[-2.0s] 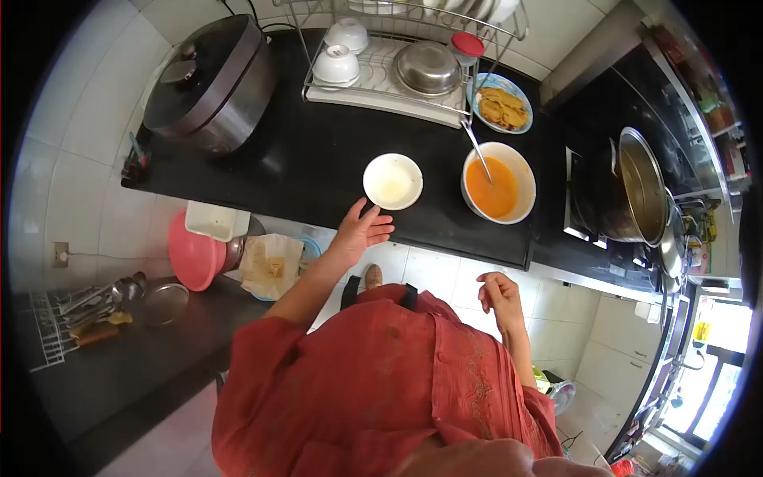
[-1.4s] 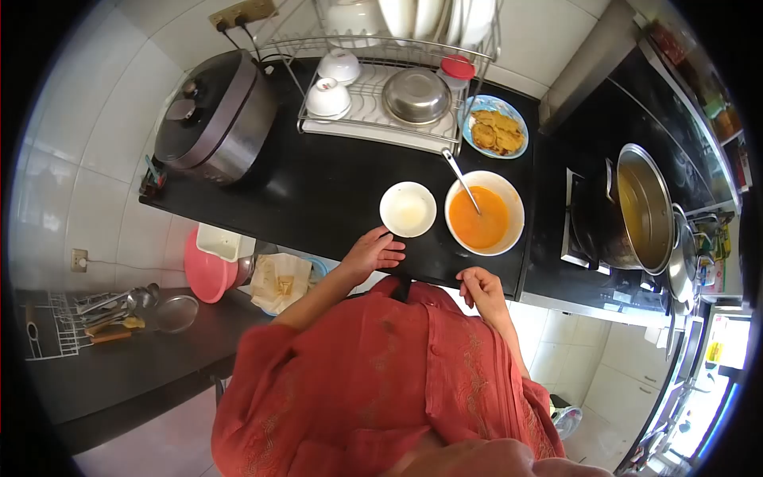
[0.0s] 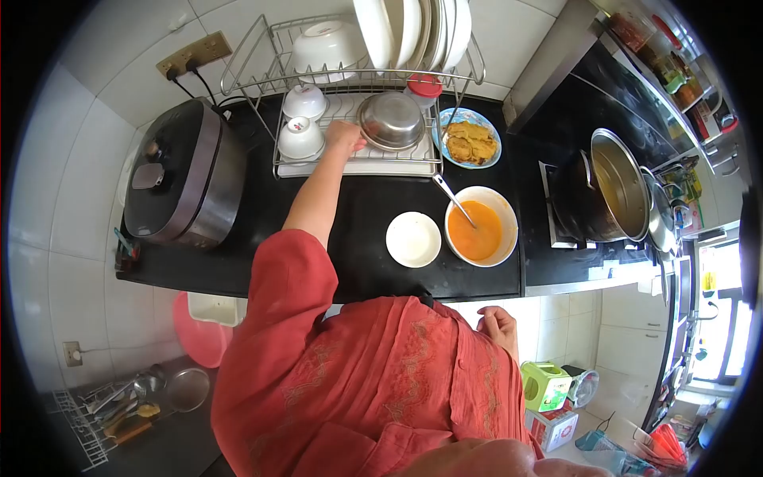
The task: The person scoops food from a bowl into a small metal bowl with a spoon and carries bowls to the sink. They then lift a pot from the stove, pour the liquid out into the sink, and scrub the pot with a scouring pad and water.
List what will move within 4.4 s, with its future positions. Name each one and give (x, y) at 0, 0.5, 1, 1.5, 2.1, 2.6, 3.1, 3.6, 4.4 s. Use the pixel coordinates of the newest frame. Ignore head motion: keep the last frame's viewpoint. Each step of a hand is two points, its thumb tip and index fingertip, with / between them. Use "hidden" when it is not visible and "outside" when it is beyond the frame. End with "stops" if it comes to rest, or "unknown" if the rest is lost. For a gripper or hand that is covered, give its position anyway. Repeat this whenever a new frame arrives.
small metal bowl: (391, 119) (393, 121) (396, 120) (401, 103) (315, 188) (337, 227) (344, 244) stops
large white bowl: (480, 227) (480, 227) (480, 227) (480, 227) (480, 227) (480, 226) (481, 229) (489, 230) (509, 235)
metal spoon with a hole in its handle: (454, 200) (454, 200) (454, 200) (454, 200) (454, 200) (454, 200) (454, 200) (485, 217) (527, 234)
left hand: (358, 128)/(360, 129) (357, 131)/(357, 135) (364, 123)/(363, 129) (368, 115)/(372, 115) (280, 212)/(282, 212) (332, 269)/(329, 262) (375, 288)/(373, 282) (469, 257)/(457, 249) (475, 254)/(477, 241)
right hand: (487, 312)/(480, 317) (484, 313)/(477, 318) (488, 314)/(480, 317) (495, 301)/(488, 305) (513, 268)/(499, 267) (506, 251)/(496, 249) (489, 218)/(496, 202) (486, 197)/(485, 191) (568, 264)/(565, 256)

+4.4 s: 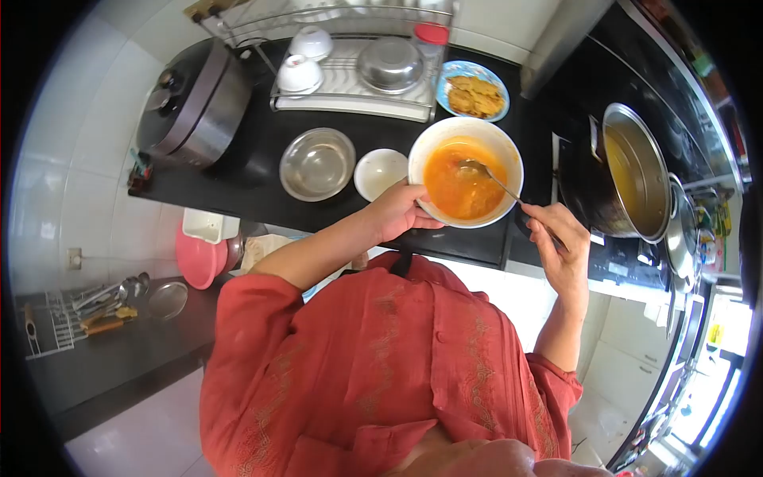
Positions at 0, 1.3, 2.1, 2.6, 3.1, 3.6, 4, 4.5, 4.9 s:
large white bowl: (465, 172) (260, 139) (278, 146) (284, 142) (270, 134) (271, 130) (241, 130) (240, 144) (225, 143)
metal spoon with a hole in its handle: (496, 181) (286, 134) (302, 153) (307, 168) (296, 163) (289, 168) (285, 166) (294, 168) (291, 160)
left hand: (430, 192)/(441, 183) (253, 159)/(258, 139) (260, 160)/(255, 136) (261, 156)/(252, 127) (256, 153)/(248, 121) (253, 149)/(246, 118) (232, 156)/(230, 141) (233, 168)/(233, 154) (221, 170)/(225, 155)
right hand: (535, 221)/(530, 208) (313, 152)/(303, 144) (332, 175)/(323, 166) (339, 192)/(328, 182) (327, 188)/(310, 176) (333, 202)/(311, 190) (337, 211)/(314, 197) (328, 204)/(312, 190) (323, 184)/(309, 173)

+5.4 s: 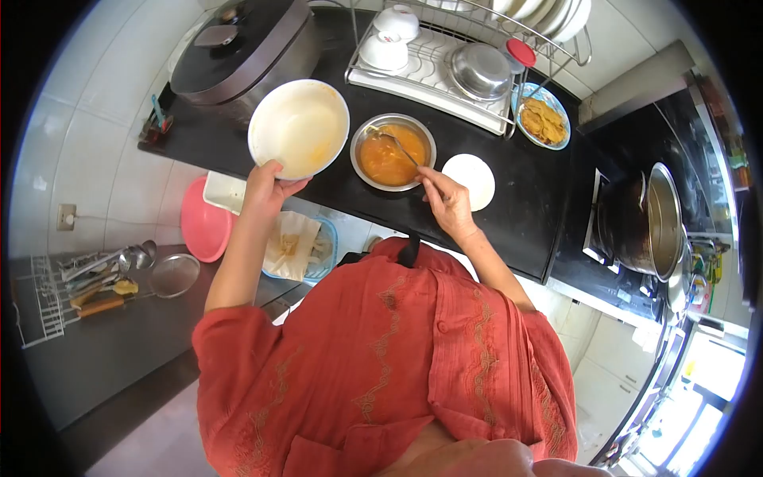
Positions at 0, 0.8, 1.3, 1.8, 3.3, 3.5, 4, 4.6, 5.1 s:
large white bowl: (298, 129) (306, 128) (327, 121) (364, 95) (621, 379) (629, 380) (651, 373) (669, 370) (680, 367)
small white bowl: (471, 180) (471, 180) (471, 180) (478, 184) (591, 433) (600, 429) (636, 416) (644, 416) (652, 414)
metal spoon with a hole in its handle: (404, 153) (446, 143) (446, 143) (446, 143) hidden hidden hidden hidden hidden
left hand: (282, 164)/(288, 152) (284, 161)/(293, 154) (296, 151)/(308, 144) (317, 117)/(331, 110) (623, 374)/(617, 369) (631, 376)/(626, 369) (650, 373)/(645, 368) (669, 368)/(666, 365) (679, 366)/(676, 360)
right hand: (426, 185)/(420, 172) (410, 168)/(401, 170) (427, 195)/(414, 197) (479, 196)/(481, 189) (579, 436)/(577, 433) (590, 432)/(588, 429) (630, 419)/(629, 415) (638, 420)/(637, 417) (649, 418)/(648, 415)

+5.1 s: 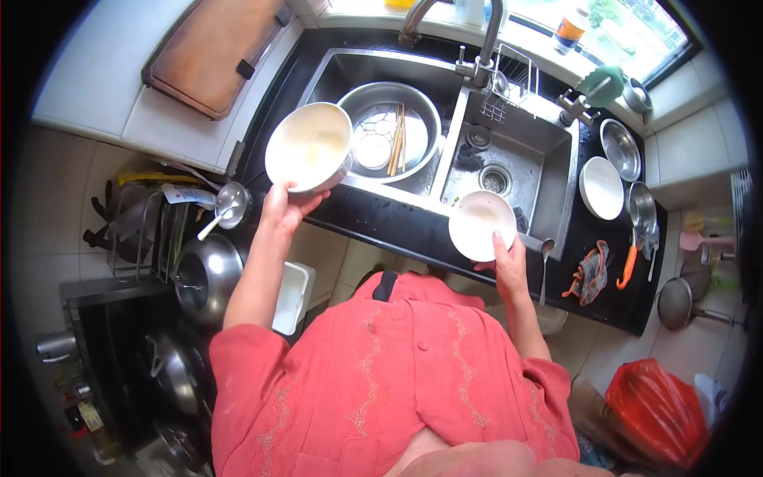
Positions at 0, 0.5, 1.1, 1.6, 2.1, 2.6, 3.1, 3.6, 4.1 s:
large white bowl: (309, 148) (366, 103) (380, 110) stops
small white bowl: (482, 225) (436, 158) (397, 143) (404, 144) stops
long thin metal spoon: (545, 268) (545, 268) (545, 268) (545, 268) (545, 268) (573, 255) (606, 256) hidden hidden
left hand: (295, 182)/(303, 172) (351, 112)/(356, 116) (360, 117)/(362, 118) (360, 119)/(361, 118) (359, 116)/(353, 116) (364, 124)/(357, 122) (364, 179)/(369, 180) (293, 269)/(312, 282) (253, 399)/(258, 400)
right hand: (498, 231)/(493, 223) (448, 158)/(447, 157) (414, 138)/(414, 138) (415, 144)/(422, 143) (453, 175)/(458, 165) (570, 271)/(574, 275) (596, 266)/(599, 267) (460, 255)/(459, 247) (289, 333)/(284, 329)

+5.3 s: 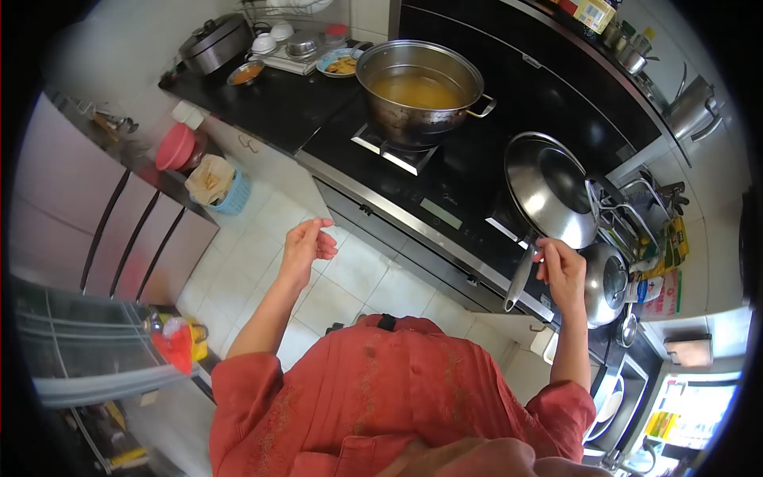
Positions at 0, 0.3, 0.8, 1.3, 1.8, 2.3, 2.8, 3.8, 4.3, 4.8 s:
large steel pot with two handles: (420, 91) (420, 91) (417, 83) (412, 91) (411, 118) (454, 413) outside outside outside outside
left hand: (317, 219)/(332, 225) (331, 132)/(332, 127) (348, 42)/(342, 46) (369, 34)/(374, 45) (379, 13)/(390, 33) (579, 242)/(547, 279) (604, 451)/(587, 452) outside stops
right hand: (550, 247)/(541, 243) (543, 173)/(529, 185) (498, 98)/(487, 107) (483, 104)/(470, 111) (505, 184)/(482, 186) outside outside outside outside outside

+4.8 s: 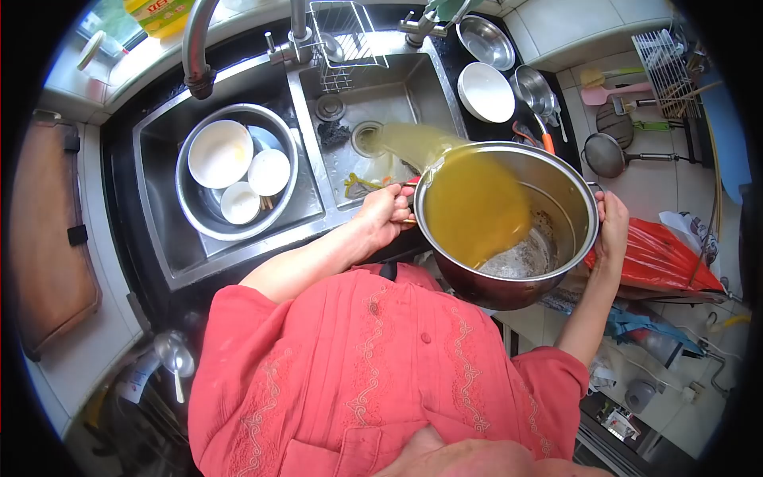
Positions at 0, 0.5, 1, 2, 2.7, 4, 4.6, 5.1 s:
large steel pot with two handles: (505, 221) (499, 209) (490, 197) (483, 178) (469, 165) (481, 207) (229, 235) (180, 199)
left hand: (398, 188)/(409, 192) (392, 183)/(399, 188) (382, 186)/(392, 193) unknown
right hand: (609, 191)/(596, 196) (601, 161)/(588, 167) (580, 124)/(570, 133) (532, 76)/(529, 88) (514, 63)/(513, 75) (571, 115)/(561, 130) (328, 116)/(321, 130) (278, 92)/(283, 104)

